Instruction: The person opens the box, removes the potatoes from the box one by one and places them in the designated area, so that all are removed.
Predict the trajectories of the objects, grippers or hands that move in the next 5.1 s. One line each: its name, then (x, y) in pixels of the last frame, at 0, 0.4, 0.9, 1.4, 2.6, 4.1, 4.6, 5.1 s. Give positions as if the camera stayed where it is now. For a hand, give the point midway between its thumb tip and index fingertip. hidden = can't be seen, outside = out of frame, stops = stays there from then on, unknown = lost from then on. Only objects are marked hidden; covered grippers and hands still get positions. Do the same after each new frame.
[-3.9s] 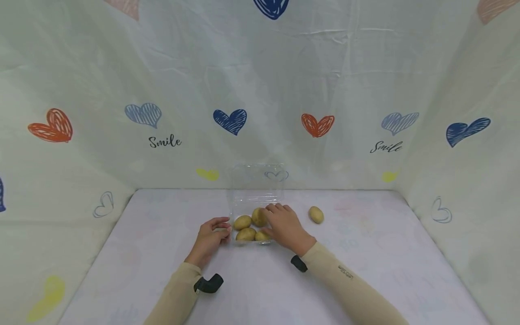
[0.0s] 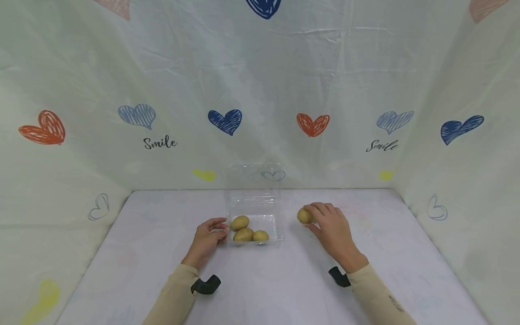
yellow potato: (305, 216) (317, 219) (329, 221) (331, 223) (329, 219) (327, 214) stops
right hand: (305, 220) (316, 223) (328, 226) (331, 226) (328, 219) (328, 215) stops

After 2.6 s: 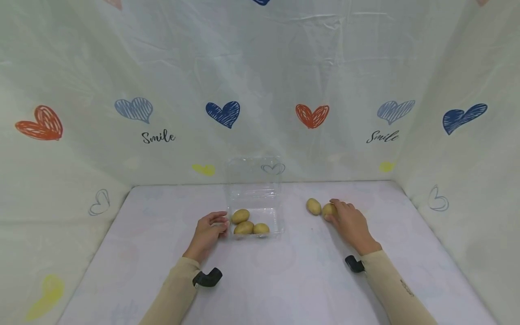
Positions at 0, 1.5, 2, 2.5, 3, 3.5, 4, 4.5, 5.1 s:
right hand: (329, 211) (328, 207) (328, 206) (326, 205) (305, 205) (276, 216) (262, 222) (260, 225) (258, 229)

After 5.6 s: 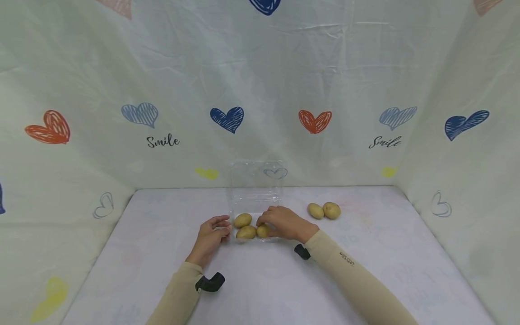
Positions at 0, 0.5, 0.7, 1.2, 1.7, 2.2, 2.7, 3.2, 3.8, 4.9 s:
small yellow potato: (264, 231) (265, 227) (267, 224) (278, 220) (298, 220) (319, 221) (338, 219) (350, 214) (349, 212) (347, 210)
right hand: (259, 235) (261, 232) (264, 227) (274, 224) (295, 224) (318, 225) (337, 220) (349, 216) (349, 214) (347, 211)

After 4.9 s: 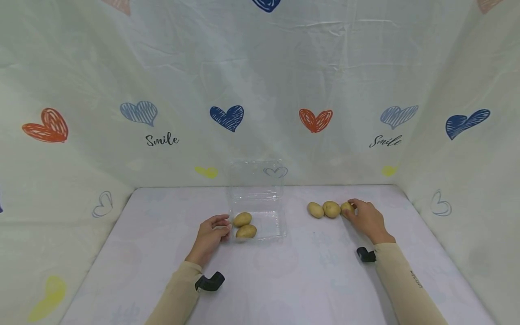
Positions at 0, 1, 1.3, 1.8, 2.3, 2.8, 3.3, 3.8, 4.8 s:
right hand: (347, 209) (349, 208) (347, 204) (327, 204) (293, 214) (269, 222) (255, 226) (247, 230) (242, 239)

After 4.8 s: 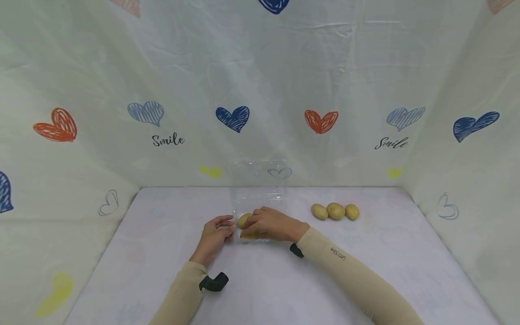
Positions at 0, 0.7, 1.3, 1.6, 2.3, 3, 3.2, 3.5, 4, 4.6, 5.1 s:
long yellow potato: (250, 235) (257, 233) (260, 233) (264, 230) (265, 230) (269, 223) (272, 221) (278, 218) (296, 216) (315, 220) (325, 226)
right hand: (246, 239) (253, 237) (254, 238) (257, 233) (260, 232) (266, 226) (269, 225) (276, 222) (294, 220) (313, 224) (325, 228)

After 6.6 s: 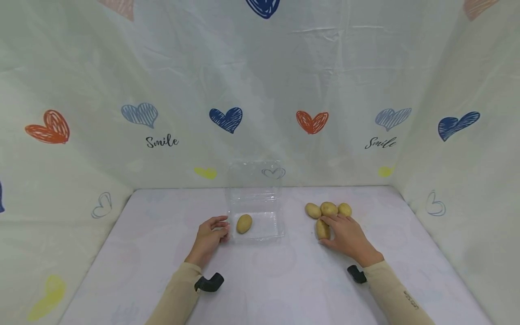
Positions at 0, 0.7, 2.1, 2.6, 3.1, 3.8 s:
right hand: (320, 232) (319, 230) (308, 222) (286, 221) (270, 221) (250, 225)

